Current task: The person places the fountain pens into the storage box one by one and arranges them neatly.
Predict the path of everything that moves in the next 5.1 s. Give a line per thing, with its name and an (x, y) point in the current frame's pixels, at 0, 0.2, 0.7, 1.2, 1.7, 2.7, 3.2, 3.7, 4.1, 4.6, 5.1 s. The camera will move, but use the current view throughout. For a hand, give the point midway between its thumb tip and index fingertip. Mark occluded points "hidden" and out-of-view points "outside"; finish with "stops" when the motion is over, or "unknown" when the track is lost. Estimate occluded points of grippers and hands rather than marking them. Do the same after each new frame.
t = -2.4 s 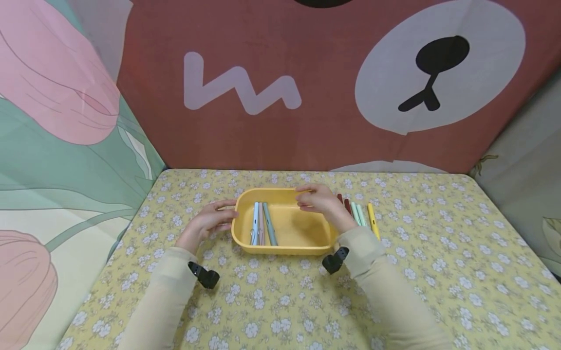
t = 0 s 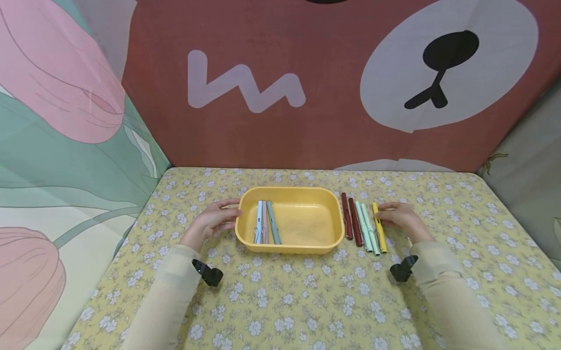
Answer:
yellow fountain pen: (380, 227) (380, 227) (380, 227) (380, 227) (381, 227) (380, 212) (377, 205) (372, 200) (362, 197) (350, 194) (331, 196)
right hand: (379, 211) (378, 212) (377, 213) (377, 214) (379, 212) (383, 197) (383, 189) (378, 185) (369, 181) (356, 178) (337, 180)

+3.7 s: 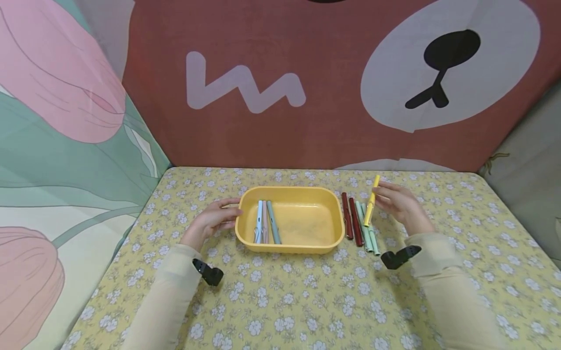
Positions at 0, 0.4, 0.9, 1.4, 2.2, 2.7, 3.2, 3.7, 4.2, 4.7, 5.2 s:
yellow fountain pen: (372, 200) (362, 197) (350, 194) (331, 196) (304, 207) (295, 214) (288, 217) (284, 220) stops
right hand: (378, 185) (369, 181) (356, 178) (337, 180) (308, 191) (298, 199) (291, 204) (287, 208) (287, 210) (285, 215) (286, 217)

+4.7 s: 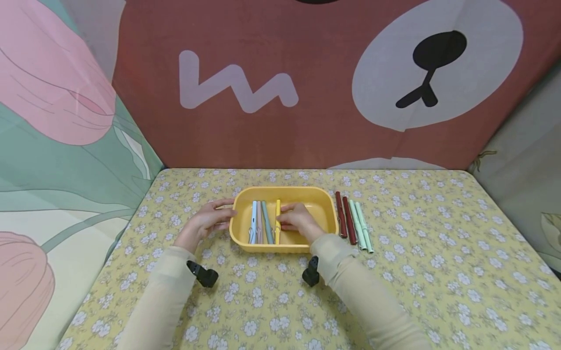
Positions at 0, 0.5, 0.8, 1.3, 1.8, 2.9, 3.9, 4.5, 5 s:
right hand: (280, 215) (280, 217) (281, 213) (286, 201) (308, 190) (360, 197) (362, 208) (361, 210) (362, 213)

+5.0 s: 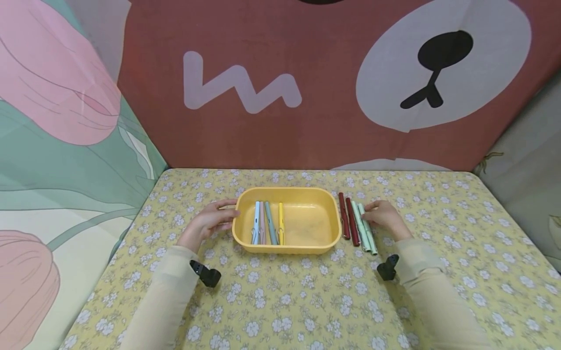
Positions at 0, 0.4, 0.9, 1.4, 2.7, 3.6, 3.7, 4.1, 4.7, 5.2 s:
mint green fountain pen: (367, 228) (370, 225) (374, 217) (368, 206) (327, 200) (300, 213) (298, 215) (294, 217) (290, 219) (289, 220)
right hand: (366, 214) (368, 210) (373, 200) (370, 188) (333, 182) (305, 197) (304, 198) (298, 204) (292, 207) (292, 210)

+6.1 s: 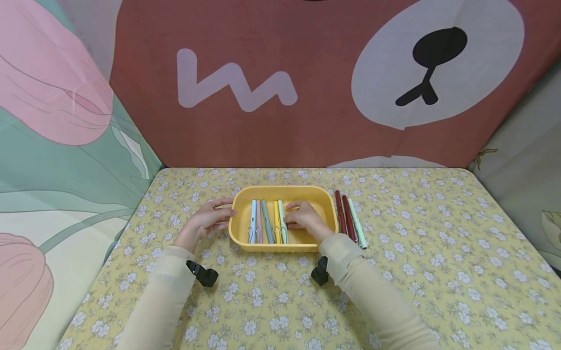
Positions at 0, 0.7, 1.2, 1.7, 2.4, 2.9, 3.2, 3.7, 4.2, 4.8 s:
right hand: (287, 214) (285, 205) (291, 194) (314, 183) (346, 187) (355, 196) (357, 200) (358, 203) (356, 206) (354, 208)

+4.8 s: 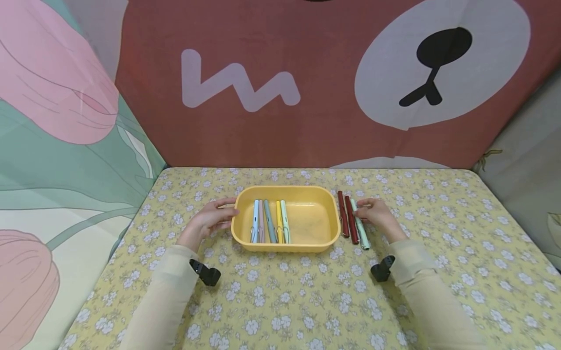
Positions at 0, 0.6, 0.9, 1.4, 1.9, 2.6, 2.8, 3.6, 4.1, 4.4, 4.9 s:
mint green fountain pen: (359, 224) (360, 224) (361, 223) (366, 217) (364, 206) (351, 198) (346, 197) (320, 201) (307, 206) (302, 211) (299, 215)
right hand: (357, 209) (358, 209) (360, 208) (367, 200) (368, 191) (358, 181) (352, 181) (328, 186) (314, 191) (308, 195) (303, 200)

